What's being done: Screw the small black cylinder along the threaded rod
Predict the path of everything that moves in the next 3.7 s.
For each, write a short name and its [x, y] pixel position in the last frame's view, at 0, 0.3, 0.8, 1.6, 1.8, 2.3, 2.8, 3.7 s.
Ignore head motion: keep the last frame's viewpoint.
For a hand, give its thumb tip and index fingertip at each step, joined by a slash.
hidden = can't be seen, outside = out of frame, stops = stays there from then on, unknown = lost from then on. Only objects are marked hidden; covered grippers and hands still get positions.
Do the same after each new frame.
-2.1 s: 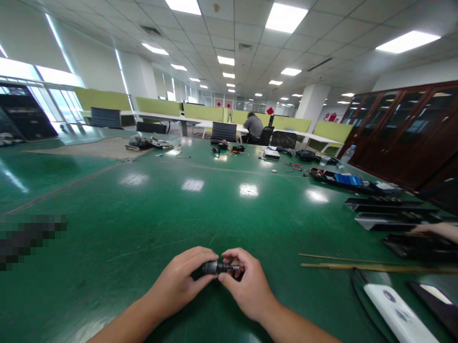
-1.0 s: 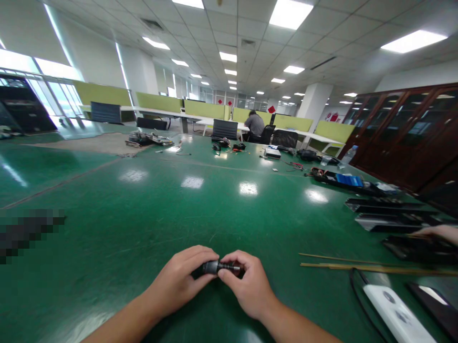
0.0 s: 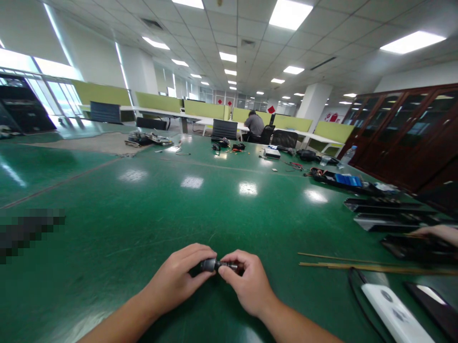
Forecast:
small black cylinder with threaded rod: [215, 265] [215, 265] [214, 264] [212, 261] [212, 260] [212, 260] [210, 258] [207, 253]
left hand: [209, 271]/[217, 259] [209, 270]/[217, 257] [208, 269]/[215, 256] [206, 267]/[213, 255] [206, 266]/[213, 253] [205, 264]/[213, 252] [204, 263]/[212, 250] [202, 259]/[208, 246]
right hand: [223, 268]/[221, 267] [223, 268]/[221, 267] [223, 267]/[221, 266] [224, 264]/[222, 264] [224, 262]/[222, 262] [226, 262]/[224, 262] [226, 259]/[225, 261] [228, 257]/[227, 258]

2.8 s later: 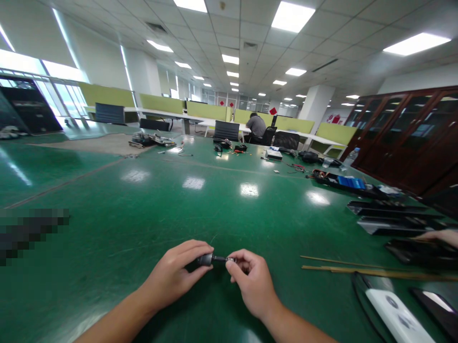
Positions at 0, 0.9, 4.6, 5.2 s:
small black cylinder with threaded rod: [213, 260] [210, 255] hidden [220, 245]
right hand: [228, 261]/[227, 263] [230, 259]/[229, 260] [201, 293]/[199, 286] [229, 260]/[228, 242]

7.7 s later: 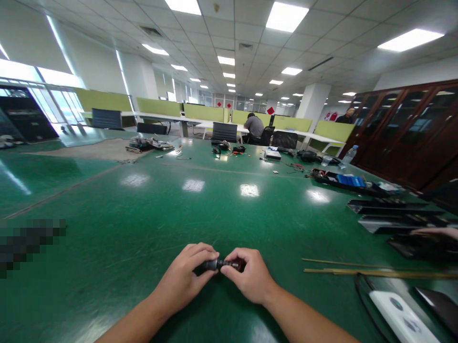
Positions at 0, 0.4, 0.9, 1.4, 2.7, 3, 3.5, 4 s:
small black cylinder with threaded rod: [217, 264] [217, 264] [216, 263] [214, 260] [212, 258] [212, 257] [211, 257] [210, 254]
left hand: [212, 267]/[218, 258] [211, 267]/[216, 258] [211, 265]/[216, 258] [210, 264]/[214, 255] [207, 262]/[212, 253] [207, 262]/[211, 252] [206, 260]/[210, 250] [204, 258]/[210, 246]
right hand: [224, 268]/[225, 268] [224, 269]/[226, 267] [224, 267]/[226, 265] [225, 266]/[226, 263] [227, 263]/[227, 261] stops

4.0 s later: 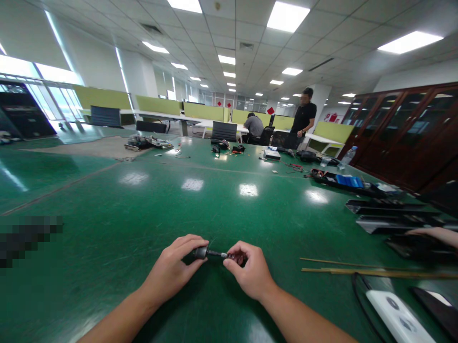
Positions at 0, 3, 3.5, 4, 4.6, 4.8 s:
small black cylinder with threaded rod: [208, 252] hidden hidden hidden [216, 253] [217, 256]
right hand: [227, 260]/[228, 258] [213, 281]/[209, 290] [212, 285]/[209, 291] [217, 272]/[214, 269] [229, 267]/[227, 246] [228, 266]/[225, 251]

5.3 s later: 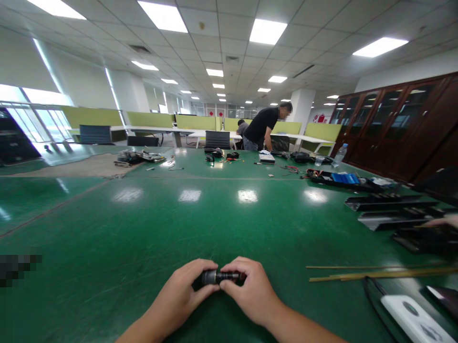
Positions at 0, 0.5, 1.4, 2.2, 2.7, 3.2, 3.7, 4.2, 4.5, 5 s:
left hand: [214, 286]/[217, 268] [214, 282]/[217, 266] [212, 280]/[214, 265] [210, 283]/[213, 267] [211, 281]/[213, 266] [210, 281]/[212, 266] [209, 280]/[211, 265] stops

